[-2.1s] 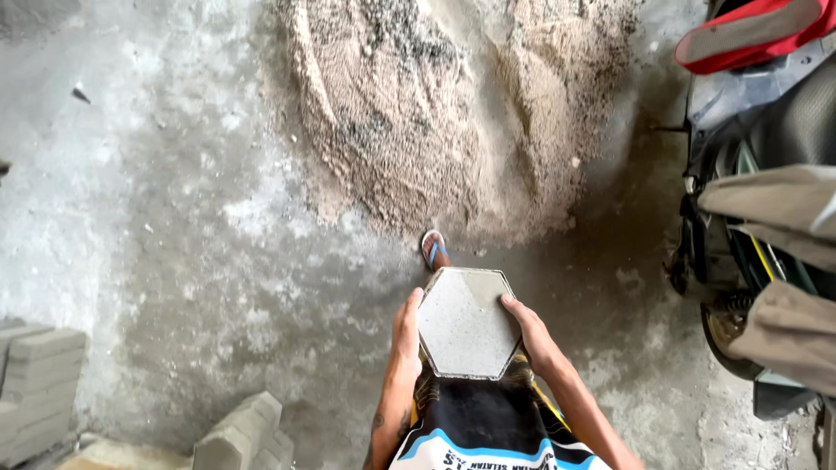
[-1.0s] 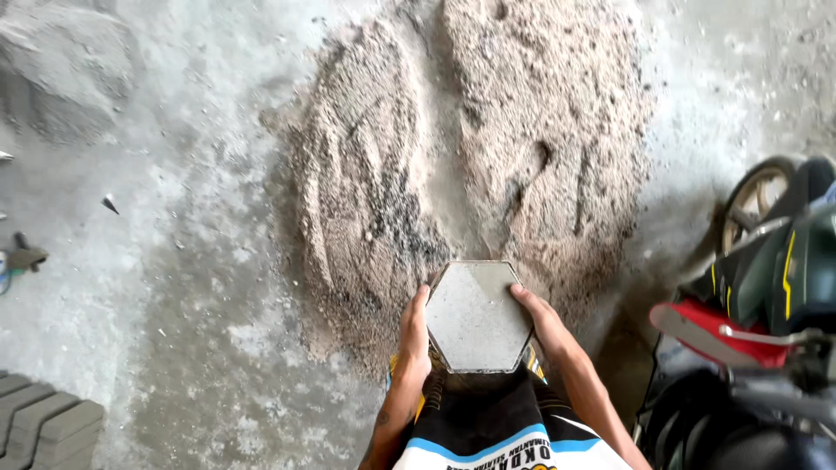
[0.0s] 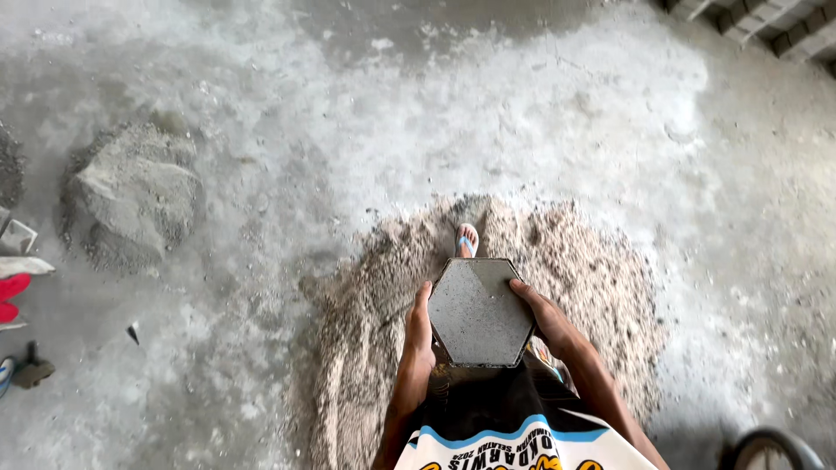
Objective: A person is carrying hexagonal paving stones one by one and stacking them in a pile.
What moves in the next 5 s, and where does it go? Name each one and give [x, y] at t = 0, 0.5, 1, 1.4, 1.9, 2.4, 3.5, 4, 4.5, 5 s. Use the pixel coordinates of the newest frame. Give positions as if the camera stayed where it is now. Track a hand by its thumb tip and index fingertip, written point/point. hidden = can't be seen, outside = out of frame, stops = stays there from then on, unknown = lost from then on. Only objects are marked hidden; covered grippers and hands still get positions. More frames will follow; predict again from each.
gray hexagonal paving stone: [479, 311] [432, 72] outside outside outside outside outside outside outside outside
left hand: [426, 284]/[433, 282] [381, 52]/[387, 77] outside outside outside outside outside outside outside outside
right hand: [515, 282]/[502, 295] [449, 19]/[453, 66] outside outside outside outside outside outside outside outside

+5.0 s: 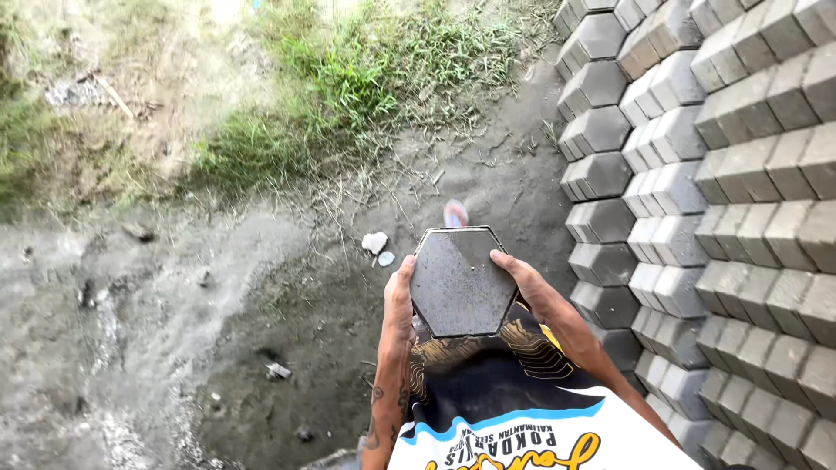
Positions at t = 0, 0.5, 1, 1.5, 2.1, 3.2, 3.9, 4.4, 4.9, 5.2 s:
gray hexagonal paving stone: [462, 282] [389, 3] outside outside outside outside outside outside outside outside
left hand: [415, 255]/[423, 269] outside/[356, 7] outside outside outside outside outside outside outside outside
right hand: [499, 250]/[484, 260] outside/[409, 13] outside outside outside outside outside outside outside outside

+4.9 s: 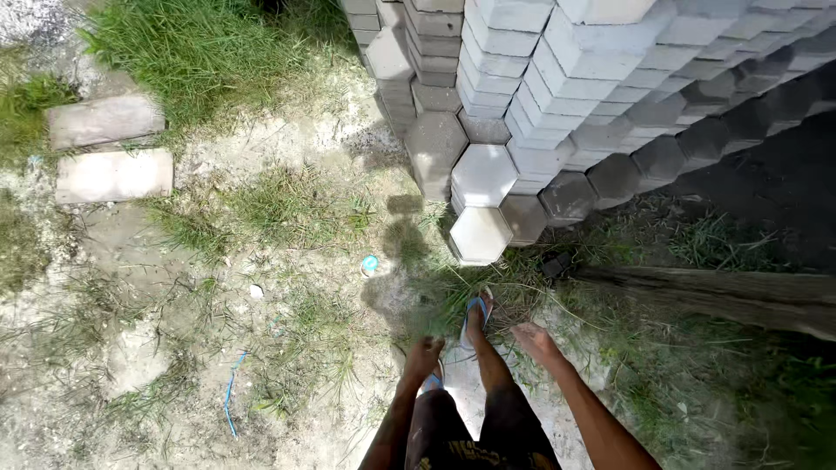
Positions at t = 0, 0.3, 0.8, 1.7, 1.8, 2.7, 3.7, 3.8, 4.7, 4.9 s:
left hand: [444, 335]/[433, 333] [410, 424]/[411, 421] outside outside outside outside outside outside outside outside
right hand: [514, 324]/[515, 324] [503, 432]/[504, 417] outside outside outside outside outside outside outside outside

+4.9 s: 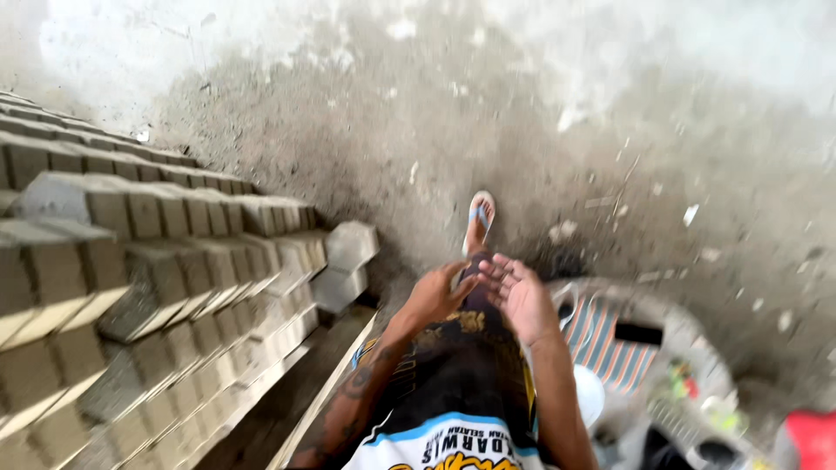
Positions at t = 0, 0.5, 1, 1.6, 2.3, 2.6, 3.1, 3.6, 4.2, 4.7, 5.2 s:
left hand: [474, 274]/[470, 261] outside outside outside outside outside outside outside outside outside outside
right hand: [518, 264]/[496, 257] outside outside outside outside outside outside outside outside outside outside

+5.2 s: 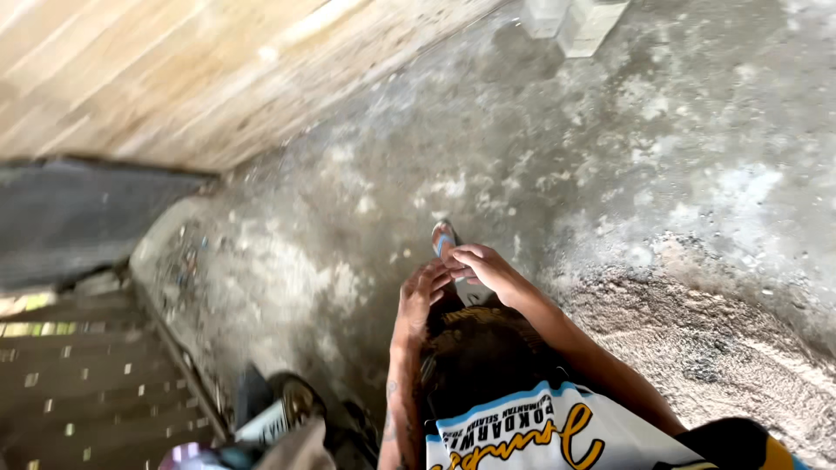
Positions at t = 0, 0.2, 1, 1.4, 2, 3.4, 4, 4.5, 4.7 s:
dark gray hexagonal paving stone: hidden hidden outside outside outside outside [393, 73] [368, 200] [391, 246]
left hand: [431, 268]/[443, 263] [435, 149]/[448, 152] outside/[605, 11] outside/[571, 23] outside/[587, 2] outside [392, 133]/[396, 124] [416, 226]/[415, 216] [439, 258]/[431, 249]
right hand: [451, 252]/[450, 252] [459, 147]/[457, 153] outside/[621, 5] [629, 5]/[627, 20] outside outside [353, 56]/[373, 74] [331, 227]/[349, 221] [366, 285]/[373, 265]

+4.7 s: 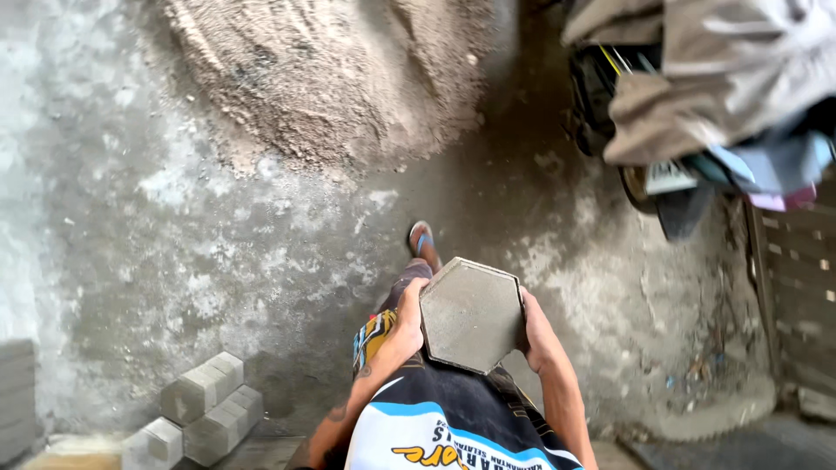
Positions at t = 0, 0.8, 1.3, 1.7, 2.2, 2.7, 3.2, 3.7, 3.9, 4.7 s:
dark gray hexagonal paving stone: [472, 316] outside outside outside outside outside outside outside outside outside
left hand: [433, 279]/[437, 288] [317, 26]/[338, 37] outside outside outside outside outside outside outside outside
right hand: [517, 288]/[503, 301] outside outside outside outside outside outside outside outside outside

